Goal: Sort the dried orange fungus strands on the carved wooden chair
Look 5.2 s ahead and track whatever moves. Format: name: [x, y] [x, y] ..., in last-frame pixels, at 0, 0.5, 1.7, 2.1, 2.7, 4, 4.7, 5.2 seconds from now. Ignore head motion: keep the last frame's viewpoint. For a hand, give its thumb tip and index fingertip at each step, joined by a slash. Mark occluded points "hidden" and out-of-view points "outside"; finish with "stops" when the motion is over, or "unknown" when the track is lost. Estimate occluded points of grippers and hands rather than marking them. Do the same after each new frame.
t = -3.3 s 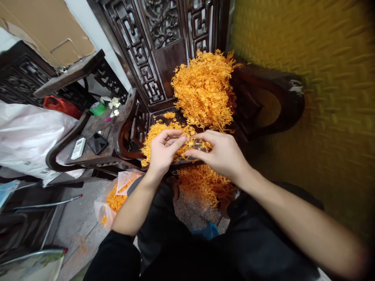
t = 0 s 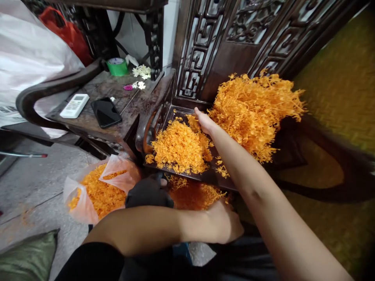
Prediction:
branching orange fungus sprig: hidden hidden [281, 94] hidden hidden [251, 188] [237, 208] [210, 228]
left hand: [229, 229]/[225, 232] [223, 216]/[223, 218] [270, 125]/[265, 105] [273, 124]/[262, 110] [291, 108]/[271, 107] [267, 182]/[240, 183] [255, 201]/[231, 208] [247, 214]/[221, 222]
right hand: [195, 105]/[189, 115] [226, 151]/[228, 155] [295, 87]/[297, 87] unknown

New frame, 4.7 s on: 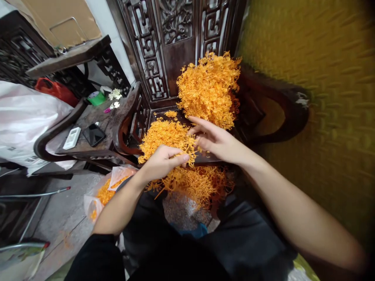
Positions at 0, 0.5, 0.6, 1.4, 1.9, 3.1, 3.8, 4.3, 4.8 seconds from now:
branching orange fungus sprig: [179, 165] [164, 185] [164, 182] [184, 165] [182, 165] [181, 180] [187, 151] [189, 151] [177, 150]
handful of orange fungus tips: hidden [238, 111] [230, 128] [208, 132] [196, 134] [236, 112] hidden hidden hidden
left hand: [190, 157]/[183, 169] [186, 168]/[175, 180] [183, 163]/[175, 176] [188, 144]/[189, 159] [174, 141]/[174, 158] [201, 165]/[192, 177] [179, 131]/[190, 130] [194, 132]/[190, 132] [174, 126]/[170, 129]
right hand: [198, 135]/[190, 125] [224, 105]/[231, 120] [221, 111]/[226, 125] [192, 133]/[192, 146] [204, 117]/[204, 132] [233, 102]/[235, 119] [199, 126]/[196, 140] [192, 138]/[192, 140] [230, 118]/[236, 122]

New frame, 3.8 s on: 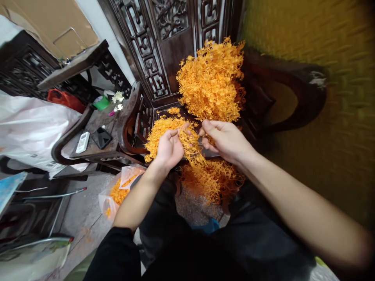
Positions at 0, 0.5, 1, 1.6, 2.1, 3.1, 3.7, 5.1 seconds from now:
branching orange fungus sprig: [190, 147] [192, 146] [179, 146] [186, 145] [168, 152] [181, 147] [189, 146] [175, 149]
left hand: [181, 127]/[192, 125] [196, 126]/[192, 127] [174, 122]/[171, 126] [181, 123]/[177, 130] [157, 119]/[154, 130] [176, 118]/[171, 130] [185, 121]/[180, 131] [167, 113]/[165, 125]
right hand: [199, 120]/[198, 134] [194, 133]/[195, 135] [234, 108]/[240, 112] [201, 133]/[197, 135] [236, 95]/[240, 107] [186, 145]/[179, 141] [188, 142]/[186, 138] unknown

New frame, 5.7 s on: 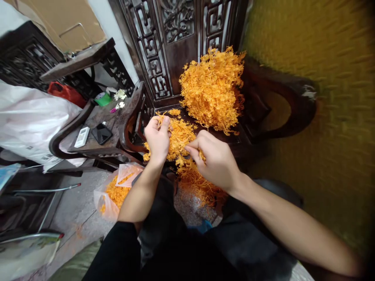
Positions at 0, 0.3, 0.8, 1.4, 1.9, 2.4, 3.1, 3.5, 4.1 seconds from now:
branching orange fungus sprig: [179, 147] [180, 146] [179, 143] [176, 140] [185, 140] [176, 147] [180, 143] [169, 142] [179, 138]
handful of orange fungus tips: [202, 157] [203, 156] [205, 155] [208, 154] [211, 154] [214, 155] [214, 161] [214, 165] hidden
left hand: [171, 112]/[167, 122] [165, 109]/[165, 119] [171, 112]/[169, 122] [161, 105]/[160, 118] [168, 109]/[166, 119] [151, 112]/[153, 120] [152, 112]/[157, 124] [139, 113]/[140, 121] [148, 115]/[151, 121]
right hand: [189, 149]/[188, 154] [182, 152]/[187, 141] [182, 144]/[186, 146] [189, 153]/[179, 152] [179, 165]/[179, 167] [194, 149]/[187, 141] [183, 155]/[179, 157] [195, 167]/[201, 171] unknown

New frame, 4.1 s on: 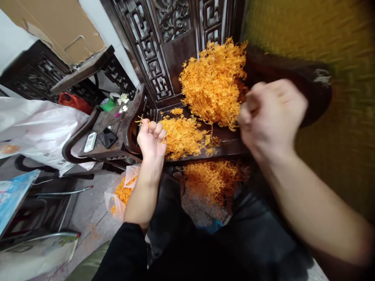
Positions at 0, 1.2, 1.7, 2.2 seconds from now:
branching orange fungus sprig: [179, 139] [178, 139] [177, 142] [169, 142]
left hand: [147, 118]/[150, 124] [147, 120]/[150, 124] [150, 119]/[152, 125] [141, 121]/[142, 127]

